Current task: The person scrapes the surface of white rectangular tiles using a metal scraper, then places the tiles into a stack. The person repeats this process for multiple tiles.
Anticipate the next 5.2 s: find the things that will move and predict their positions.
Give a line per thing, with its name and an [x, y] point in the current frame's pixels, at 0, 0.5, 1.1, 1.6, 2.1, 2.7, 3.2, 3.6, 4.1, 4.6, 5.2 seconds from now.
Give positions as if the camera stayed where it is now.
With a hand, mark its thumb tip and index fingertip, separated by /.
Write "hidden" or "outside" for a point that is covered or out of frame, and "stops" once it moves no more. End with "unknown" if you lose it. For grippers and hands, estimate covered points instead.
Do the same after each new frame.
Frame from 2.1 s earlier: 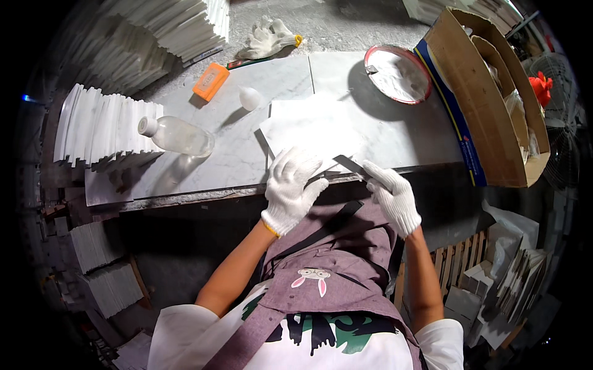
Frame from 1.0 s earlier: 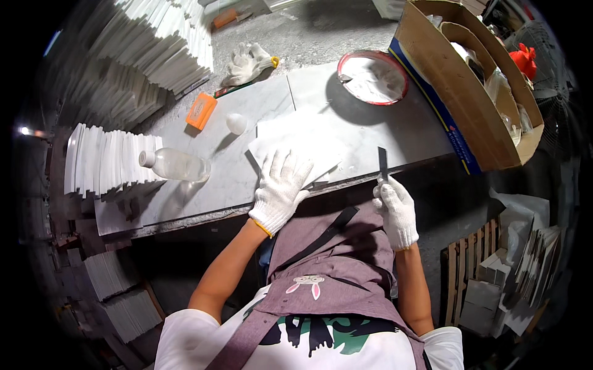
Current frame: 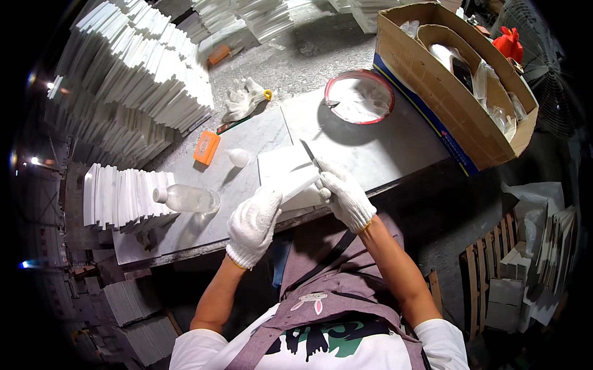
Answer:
white square marble tile: [289, 182] [292, 185] [292, 186] [287, 182] [282, 174] [277, 178] [280, 176] [281, 173] [280, 160] [282, 184] [293, 212]
metal scraper blade: [309, 154] [308, 157] [309, 158] [348, 157] [283, 162] [283, 169] [299, 167] [314, 164] [354, 199] [368, 204] hidden
left hand: [277, 212]/[278, 195] [273, 217]/[280, 200] [274, 216]/[280, 199] [272, 205]/[272, 187] [265, 187]/[265, 168] [267, 183]/[268, 163] [268, 179]/[267, 162] [268, 176]/[267, 157] [271, 151]/[268, 136] [267, 188]/[267, 171] [292, 243]/[293, 226]
right hand: [321, 174]/[312, 163] [320, 177]/[312, 166] [324, 178]/[314, 167] [350, 168]/[342, 153] [311, 156]/[293, 145] [305, 158]/[289, 153] [318, 158]/[301, 152] [335, 162]/[318, 153] [366, 214]/[362, 193] [366, 215]/[358, 212] [354, 249]/[334, 235]

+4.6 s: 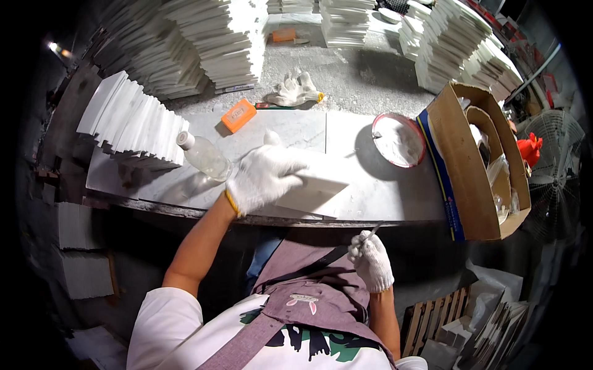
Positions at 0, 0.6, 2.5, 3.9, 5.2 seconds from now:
white square marble tile: [313, 185] [306, 214] [316, 212] [209, 228] [205, 218]
left hand: [297, 183]/[305, 167] [290, 242]/[303, 227] [302, 232]/[300, 227] [195, 246]/[199, 243] [194, 236]/[201, 236]
right hand: [369, 241]/[360, 235] [354, 266]/[336, 248] [334, 256]/[337, 246] [296, 234]/[292, 225] [258, 34]/[257, 30]

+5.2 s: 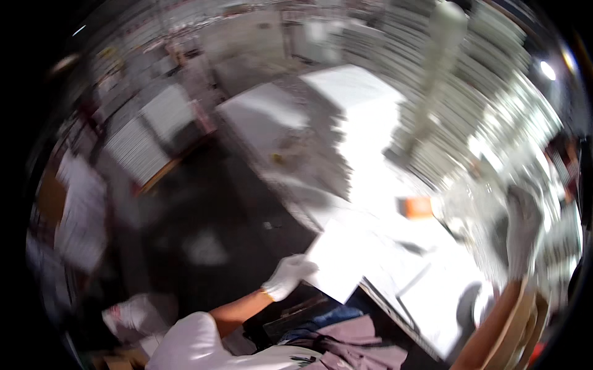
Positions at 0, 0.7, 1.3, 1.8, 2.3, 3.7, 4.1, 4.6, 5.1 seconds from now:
white square marble tile: [338, 260] [377, 231] [378, 222] [380, 218] [381, 217] [376, 216] [377, 212] [369, 219] [364, 219]
clear plastic bottle: hidden [490, 261] [497, 253] [493, 241] [501, 241] stops
left hand: [316, 265]/[317, 267] [351, 223]/[353, 223] [354, 226]/[347, 208] [374, 262]/[382, 249] [398, 249]/[404, 237] [387, 238]/[390, 222] [393, 244]/[397, 226] [396, 253]/[398, 240] [369, 242]/[383, 239]
right hand: [510, 198]/[507, 189] [507, 251]/[509, 247] [515, 242]/[516, 237] [509, 230]/[509, 225] [523, 229]/[523, 225] [437, 331]/[434, 327] [443, 331]/[445, 327] [443, 332]/[448, 329] [445, 309]/[452, 306]

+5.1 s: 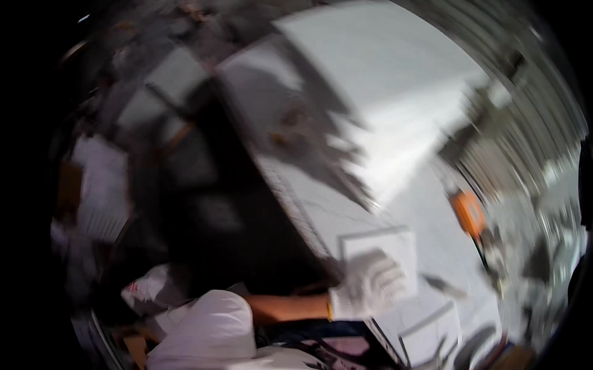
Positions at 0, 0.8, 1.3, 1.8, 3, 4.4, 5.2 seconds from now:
white square marble tile: [378, 262] [397, 244] [400, 245] [388, 249] [397, 261] stops
metal scraper blade: hidden hidden hidden hidden outside [416, 362] [408, 367]
metal scraper blade: hidden hidden hidden hidden hidden [489, 351] outside
left hand: [382, 272]/[402, 267] [421, 274]/[423, 263] [417, 271]/[425, 255] [407, 290]/[421, 274] outside outside outside/[398, 368]
right hand: [447, 344]/[455, 341] [436, 295]/[455, 288] [436, 295]/[461, 292] [453, 345]/[456, 325] outside outside [497, 349]/[499, 343]

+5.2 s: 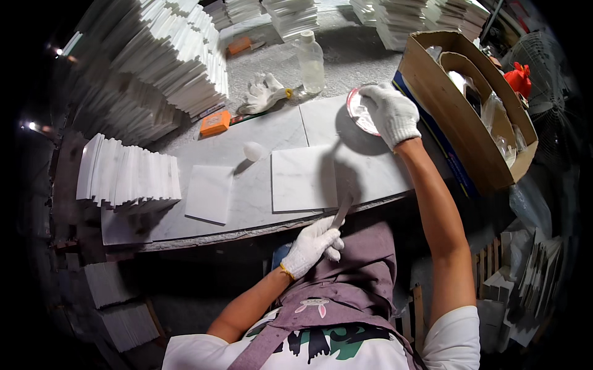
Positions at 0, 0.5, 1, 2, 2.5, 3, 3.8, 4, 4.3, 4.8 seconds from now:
metal scraper blade: [342, 212] [373, 190] [372, 189] [375, 185] stops
metal scraper blade: [379, 157] [392, 182] [380, 184] [361, 186] [373, 182] [373, 183] [364, 187] [373, 185] stops
left hand: [336, 231]/[342, 222] [365, 199]/[368, 198] [362, 196]/[366, 196] stops
right hand: [369, 99]/[365, 97] [407, 184]/[413, 179] [383, 199]/[385, 186] [364, 206]/[370, 193] [375, 197]/[377, 184] [377, 199]/[378, 188] [375, 202]/[377, 190] [377, 201]/[379, 189] [383, 198]/[382, 186] [378, 199]/[379, 189]

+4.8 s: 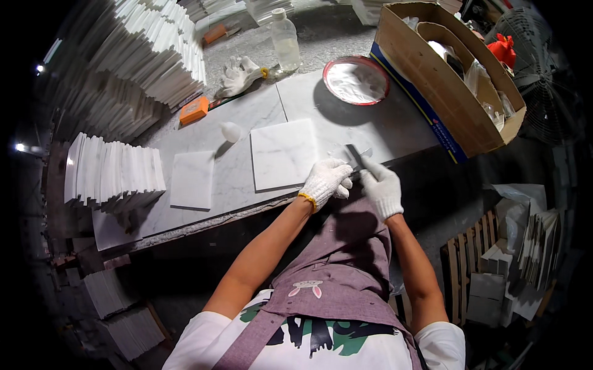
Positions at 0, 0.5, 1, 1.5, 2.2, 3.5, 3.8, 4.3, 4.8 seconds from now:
metal scraper blade: [362, 156] [354, 158] [356, 160] [352, 157] [334, 91] [330, 82] stops
metal scraper blade: [356, 156] [383, 156] [370, 156] [366, 159] [380, 177] [378, 187] [363, 187] [357, 189] [363, 191]
left hand: [349, 166]/[350, 171] [348, 165]/[346, 159] [342, 169]/[341, 166] [341, 163]/[338, 157] [328, 94]/[321, 91] [298, 198]/[291, 179] [275, 195]/[263, 175] [285, 195]/[272, 176] [263, 194]/[259, 185]
right hand: [363, 172]/[363, 161] [383, 165]/[384, 152] [372, 173]/[370, 162] [369, 178]/[371, 163] [386, 193]/[394, 176] [371, 207]/[377, 189] [357, 208]/[357, 201] [353, 205]/[350, 201] [384, 181]/[378, 180]

